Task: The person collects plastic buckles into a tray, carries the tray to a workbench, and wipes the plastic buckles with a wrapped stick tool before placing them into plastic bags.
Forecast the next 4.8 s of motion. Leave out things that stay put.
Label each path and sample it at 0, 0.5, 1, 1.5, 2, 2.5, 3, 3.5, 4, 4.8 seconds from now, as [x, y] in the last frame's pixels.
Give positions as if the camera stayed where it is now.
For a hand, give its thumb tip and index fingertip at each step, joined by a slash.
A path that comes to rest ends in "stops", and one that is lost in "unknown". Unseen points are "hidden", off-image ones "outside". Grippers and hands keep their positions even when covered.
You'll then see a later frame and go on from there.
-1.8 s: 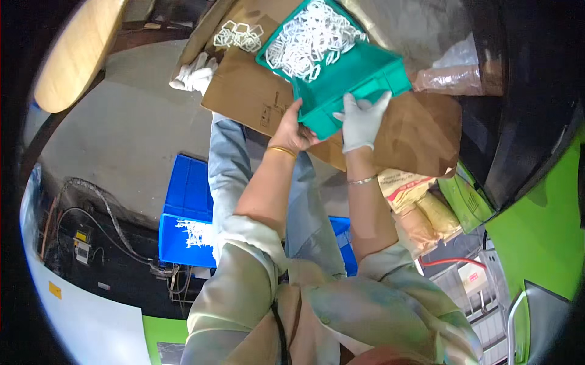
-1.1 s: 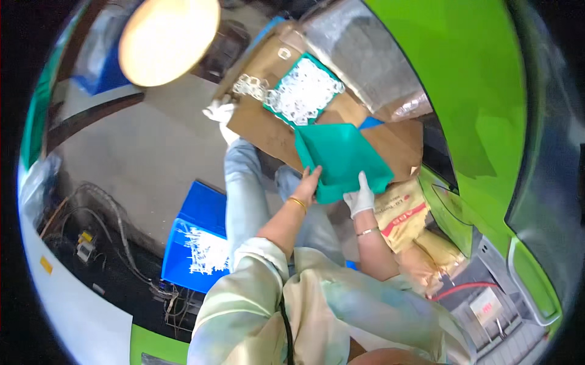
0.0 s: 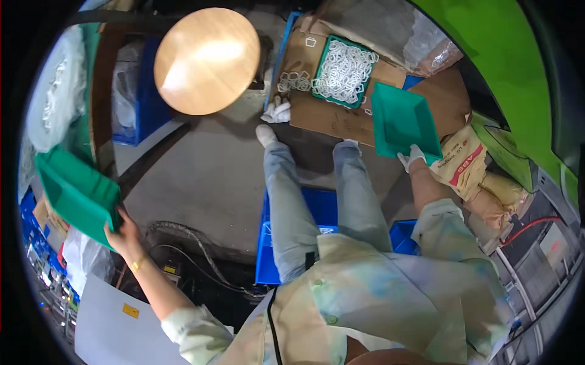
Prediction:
empty green plastic tray: [404, 123] [392, 92] [387, 89] stops
empty green plastic tray: [79, 193] [241, 250] [261, 234] [251, 249] [249, 225] [307, 156] [345, 77] [342, 74] [346, 77] [443, 182]
green tray full of white buckles: [345, 72] [345, 72] [345, 72] [344, 74] [345, 75] [390, 119] [414, 154] [415, 155] [416, 154] [400, 206]
left hand: [107, 220]/[108, 208] [268, 288]/[269, 278] [284, 275]/[295, 272] [278, 286]/[287, 281] [266, 274]/[274, 269] [283, 236]/[282, 228] [328, 107]/[325, 110] [338, 101]/[333, 98] [346, 102]/[334, 100] [301, 219]/[302, 217]
right hand: [410, 143]/[406, 147] [395, 113]/[392, 113] [353, 108]/[351, 110] [344, 98]/[341, 97] [344, 106]/[343, 104] [391, 168]/[388, 164] [412, 205]/[407, 200] [416, 208]/[409, 201] [418, 204]/[412, 198] [434, 209]/[428, 196]

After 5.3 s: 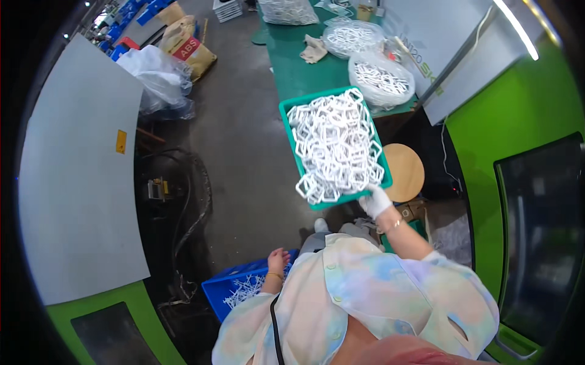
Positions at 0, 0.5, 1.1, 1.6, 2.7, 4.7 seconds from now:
green tray full of white buckles: [335, 148] [327, 127] [327, 117] stops
left hand: [281, 248]/[282, 248] [272, 229]/[275, 229] [291, 150]/[283, 150] [320, 113]/[319, 112] unknown
right hand: [365, 181]/[361, 177] [340, 160]/[338, 160] [353, 178]/[346, 184] [414, 114]/[416, 115] [422, 71]/[427, 73] [445, 94]/[454, 100]

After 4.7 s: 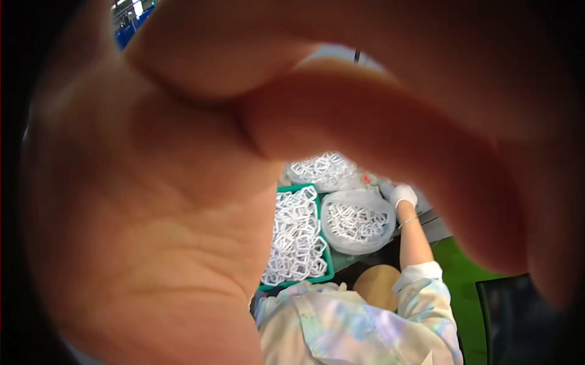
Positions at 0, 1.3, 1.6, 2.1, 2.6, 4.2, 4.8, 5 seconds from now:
cream cloth-wrapped stick: hidden [374, 171] [364, 202] [351, 213] [355, 215] [345, 210] [332, 230] [351, 233]
bunch of white plastic buckles: hidden hidden hidden [302, 195] [293, 198] [326, 228] [327, 215] [328, 211]
left hand: [123, 103]/[112, 27] [301, 207]/[300, 195] [300, 204]/[301, 197] [298, 203]/[297, 195] [290, 199]/[286, 194] [327, 228]/[330, 219] [326, 217]/[334, 209] [329, 210]/[333, 205]
right hand: [387, 181]/[395, 182] [377, 190]/[372, 189] [368, 219]/[362, 217] [360, 230]/[353, 228] [369, 235]/[362, 233] [327, 238]/[331, 233] [345, 247]/[340, 245] [347, 248]/[347, 246]

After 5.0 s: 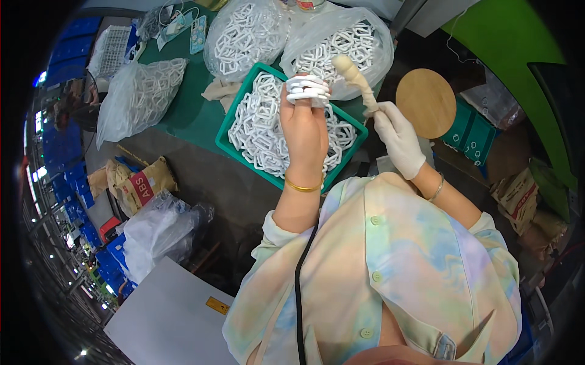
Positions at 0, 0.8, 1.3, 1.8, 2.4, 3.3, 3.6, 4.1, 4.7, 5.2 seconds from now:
cream cloth-wrapped stick: [356, 80] [333, 97] [332, 62] [328, 60] [340, 57] [391, 44] [396, 50] [403, 51] [400, 55] [376, 67]
bunch of white plastic buckles: [308, 90] [310, 100] [322, 99] [323, 95] [327, 94] [318, 65] [316, 53] hidden hidden hidden
left hand: [308, 88]/[307, 77] [309, 91]/[312, 79] [321, 93]/[331, 78] [323, 93]/[334, 79] [327, 92]/[329, 71] [320, 68]/[319, 49] [314, 54]/[300, 39] [335, 68]/[341, 53] [322, 72]/[322, 60] [252, 109]/[247, 100]
right hand: [371, 116]/[366, 110] [369, 122]/[362, 118] [359, 105]/[363, 94] [346, 117]/[354, 101] [358, 98]/[364, 100] [410, 79]/[402, 86] [413, 82]/[405, 89] [417, 82]/[409, 90] [415, 85]/[408, 93] [398, 96]/[391, 104]

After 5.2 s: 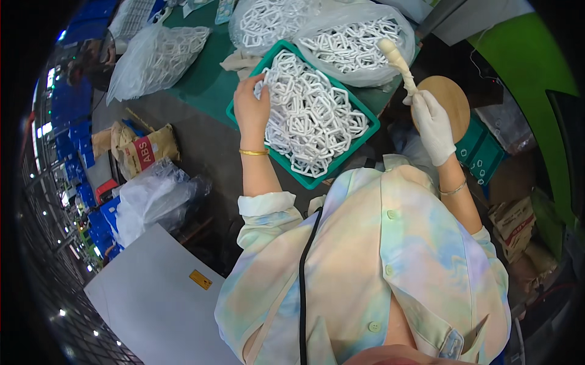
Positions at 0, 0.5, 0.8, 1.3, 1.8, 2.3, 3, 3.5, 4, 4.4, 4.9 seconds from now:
cream cloth-wrapped stick: [399, 63] [385, 71] [375, 69] [369, 77] [357, 51] [363, 50] [379, 44] [361, 86] [373, 47] [355, 92] [366, 46]
bunch of white plastic buckles: hidden [288, 89] [282, 92] [278, 96] [353, 96] [364, 96] [370, 100] [340, 82] [375, 96] [340, 81] [351, 89]
left hand: [268, 85]/[264, 76] [292, 99]/[284, 87] [292, 94]/[278, 86] [286, 103]/[277, 89] [347, 106]/[348, 80] [344, 91]/[360, 80] [364, 108]/[365, 82] [340, 84]/[347, 68] [375, 94]/[368, 71] [341, 72]/[349, 68] [355, 78]/[367, 74]
right hand: [416, 95]/[408, 101] [405, 102]/[398, 110] [397, 101]/[391, 108] [391, 106]/[386, 111] [360, 107]/[366, 97] [374, 106]/[370, 93] [375, 109]/[383, 95] [385, 118]/[378, 117] [381, 106]/[390, 95] [389, 118]/[389, 112] [386, 97]/[387, 91]

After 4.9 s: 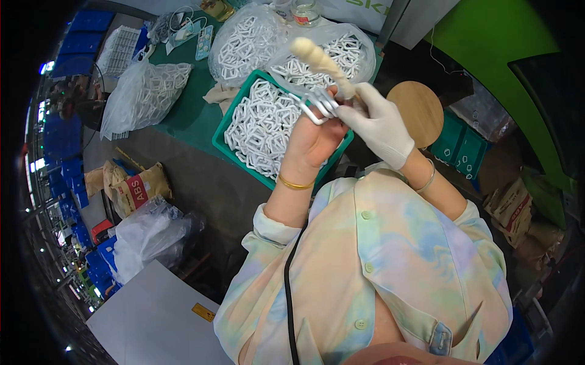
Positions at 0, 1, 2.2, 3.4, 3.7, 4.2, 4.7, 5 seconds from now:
cream cloth-wrapped stick: [324, 64] [332, 85] [393, 47] [361, 69] [338, 87] [331, 83] [313, 74] [325, 87]
bunch of white plastic buckles: hidden hidden hidden [281, 112] [276, 108] [295, 100] [331, 109] [316, 104]
left hand: [320, 94]/[330, 89] [311, 97]/[319, 79] [265, 47]/[250, 18] [282, 119]/[283, 110] [271, 115]/[275, 105] [297, 101]/[295, 91] [328, 108]/[327, 91] [313, 102]/[318, 90]
right hand: [346, 105]/[348, 101] [364, 103]/[367, 103] [409, 83]/[399, 86] [383, 99]/[377, 104] [364, 110]/[362, 116] [346, 116]/[346, 114] [340, 113]/[345, 108] [354, 114]/[355, 114]

